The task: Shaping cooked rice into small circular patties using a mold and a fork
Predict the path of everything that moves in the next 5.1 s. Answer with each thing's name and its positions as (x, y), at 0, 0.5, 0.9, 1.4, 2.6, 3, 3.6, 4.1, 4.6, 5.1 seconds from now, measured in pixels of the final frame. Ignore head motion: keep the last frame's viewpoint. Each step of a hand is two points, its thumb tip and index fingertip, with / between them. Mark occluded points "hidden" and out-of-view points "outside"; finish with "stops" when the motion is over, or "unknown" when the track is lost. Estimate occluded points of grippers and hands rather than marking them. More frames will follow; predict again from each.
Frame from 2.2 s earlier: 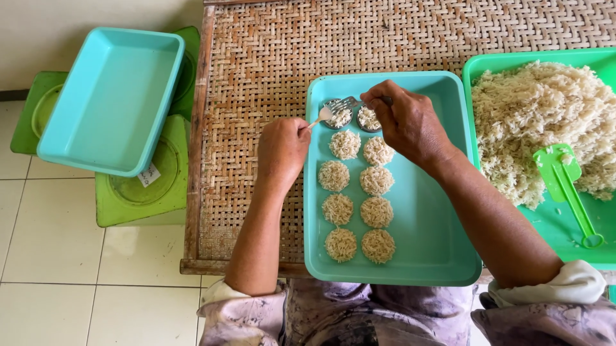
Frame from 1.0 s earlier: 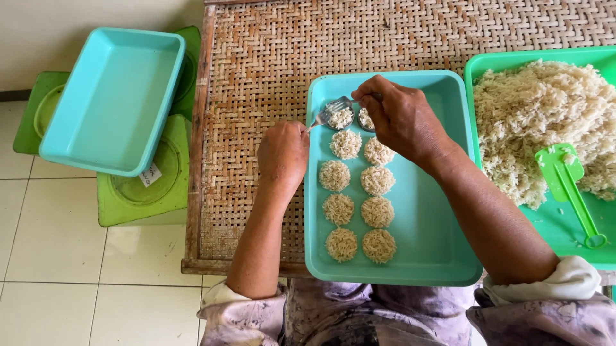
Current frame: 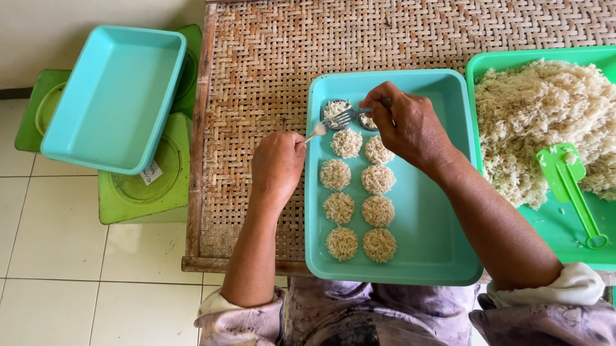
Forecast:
metal fork: (311, 136) (315, 136) (315, 132) (314, 133) (319, 125) (318, 124) (323, 125) (309, 128) (310, 132) (311, 135)
metal fork: (361, 111) (357, 109) (368, 106) (376, 104) (373, 100) (377, 99) (382, 94) (374, 100) (367, 104) (368, 104)
left hand: (299, 147)/(302, 145) (303, 148)/(305, 146) (303, 143)/(305, 143) (303, 145)/(304, 143) (309, 135)/(311, 135) (309, 135)/(311, 133) (314, 134)/(316, 132) (298, 141)/(301, 140) stops
right hand: (374, 107)/(366, 105) (367, 111)/(361, 108) (386, 105)/(377, 100) (394, 100)/(385, 97) (389, 99)/(381, 97) (392, 97)/(384, 94) (399, 90)/(390, 91) (397, 92)/(385, 93) (382, 104)/(373, 98) (383, 104)/(375, 100)

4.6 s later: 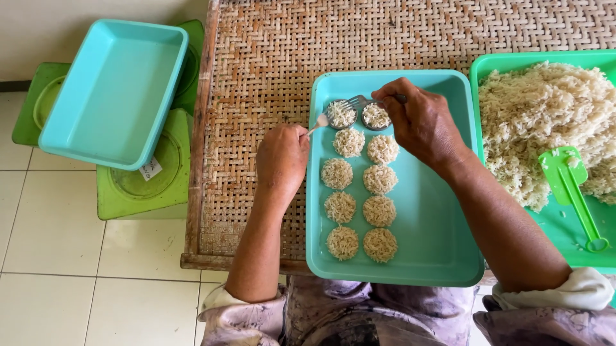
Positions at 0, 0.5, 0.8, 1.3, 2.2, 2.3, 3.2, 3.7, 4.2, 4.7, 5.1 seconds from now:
metal fork: (314, 129) (315, 131) (314, 130) (315, 131) (316, 132) (316, 132) (389, 121) (346, 124) stops
metal fork: (372, 101) (374, 101) (364, 109) (361, 107) (377, 107) (372, 108) (365, 133) (426, 112) (405, 112) (403, 108) (421, 107)
left hand: (301, 140)/(304, 139) (303, 141)/(306, 140) (304, 142)/(305, 140) (305, 142)/(306, 140) (307, 143)/(309, 140) (307, 143)/(309, 141) (361, 138)/(365, 153) (337, 137)/(340, 129) stops
right hand: (387, 101)/(379, 95) (389, 101)/(381, 97) (376, 109)/(370, 105) (373, 107)/(366, 102) (400, 101)/(390, 99) (392, 103)/(383, 99) (392, 173)/(373, 170) (451, 110)/(445, 110) (425, 108)/(419, 107) (417, 109)/(413, 108) (444, 106)/(436, 103)

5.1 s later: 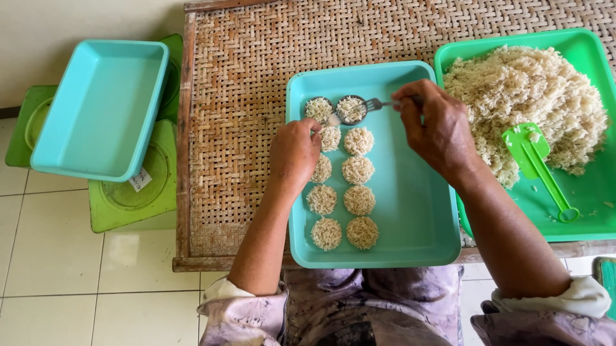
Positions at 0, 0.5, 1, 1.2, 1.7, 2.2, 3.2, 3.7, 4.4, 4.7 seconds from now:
metal fork: (325, 126) (372, 123) (362, 126) (389, 135) (392, 135) (384, 138) (380, 142) (373, 143) (373, 145) (365, 148)
metal fork: (388, 103) (347, 144) (343, 146) (365, 151) (371, 149) (364, 149) (356, 153) (350, 156) (348, 158) (342, 158)
green plastic spatula: (538, 165) (538, 165) (547, 154) (556, 153) (542, 192) (525, 172) (577, 111) outside outside outside
left hand: (315, 137)/(318, 130) (351, 128)/(352, 145) (346, 147)/(349, 145) (370, 157)/(373, 156) (377, 155)/(379, 154) (371, 152)/(372, 156) (364, 162)/(365, 160) (356, 165)/(359, 160) (356, 167)/(358, 160) (351, 169)/(352, 162)
right hand: (409, 101)/(401, 99) (387, 155)/(370, 155) (539, 174)/(565, 157) (568, 173)/(581, 155) (551, 207)/(547, 190) (519, 180)/(529, 170) (581, 132)/(579, 126) outside outside outside

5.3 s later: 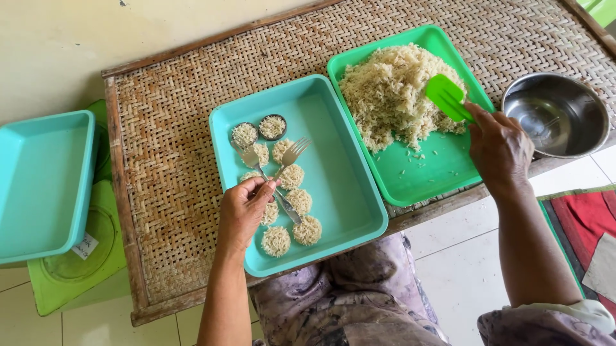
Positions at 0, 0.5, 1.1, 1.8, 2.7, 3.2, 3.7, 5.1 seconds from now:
metal fork: (282, 167) (284, 169) (359, 130) (381, 106) (223, 150) (210, 156) (197, 149) (222, 150)
metal fork: (267, 181) (267, 182) (346, 134) (370, 108) (211, 160) (203, 165) (190, 159) (211, 161)
green plastic spatula: (459, 109) (441, 113) (449, 103) (435, 111) (291, 122) (260, 126) (251, 130) (394, 107)
left hand: (275, 187)/(276, 183) (276, 187)/(278, 186) (352, 138)/(345, 152) (374, 116)/(368, 123) (215, 164)/(220, 173) (202, 168)/(207, 171) (188, 163)/(194, 165) (215, 164)/(213, 165)
right hand: (472, 124)/(468, 104) (445, 133)/(447, 108) (462, 120)/(457, 98) (440, 134)/(439, 109) (318, 136)/(303, 120) (290, 125)/(270, 118) (282, 133)/(266, 123) (418, 124)/(407, 106)

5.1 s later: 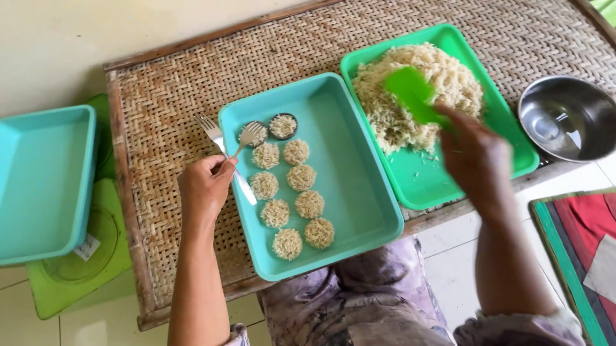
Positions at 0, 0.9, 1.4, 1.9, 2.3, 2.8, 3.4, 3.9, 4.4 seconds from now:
metal fork: (240, 148) (285, 145) (285, 151) (256, 153) (247, 150) (263, 136) (265, 121) (279, 116) (263, 146)
metal fork: (229, 160) (271, 155) (272, 159) (246, 167) (240, 161) (256, 146) (253, 138) (279, 120) (318, 111)
green plastic spatula: (425, 110) (473, 122) (473, 119) (438, 117) (322, 125) (310, 121) (441, 128) stops
left hand: (233, 162)/(230, 163) (277, 162)/(274, 165) (277, 164)/(275, 165) (249, 168)/(248, 173) (239, 159)/(244, 162) (255, 148)/(258, 152) (261, 143)/(264, 148) (271, 139)/(274, 138) (255, 159)/(256, 149)
right hand: (447, 127)/(438, 109) (472, 140)/(476, 118) (472, 138)/(477, 118) (453, 142)/(448, 118) (344, 135)/(333, 123) (341, 126)/(322, 118) (434, 123)/(440, 101) (320, 118)/(317, 121) (335, 93)/(331, 95)

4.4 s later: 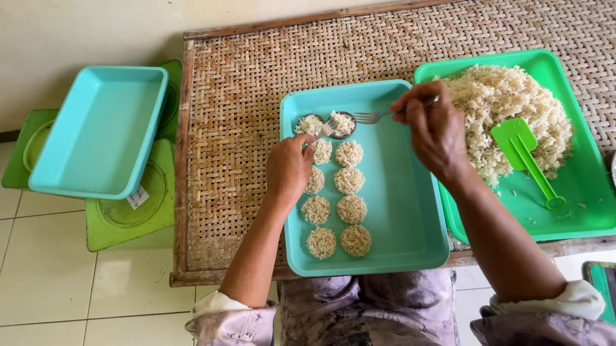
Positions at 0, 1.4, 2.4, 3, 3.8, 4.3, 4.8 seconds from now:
metal fork: (387, 113) (377, 114) (372, 122) (365, 123) (381, 115) (382, 115) (391, 110)
left hand: (308, 148)/(311, 139) (309, 154)/(313, 146) (309, 155)/(313, 147) (311, 152)/(314, 144) (316, 150)/(318, 143) (322, 143)/(324, 137) (322, 141)/(325, 135)
right hand: (411, 98)/(406, 99) (393, 107)/(384, 108) (382, 119)/(374, 119) (377, 120)/(369, 119) (396, 112)/(387, 113) (398, 112)/(388, 112) (409, 107)/(400, 107)

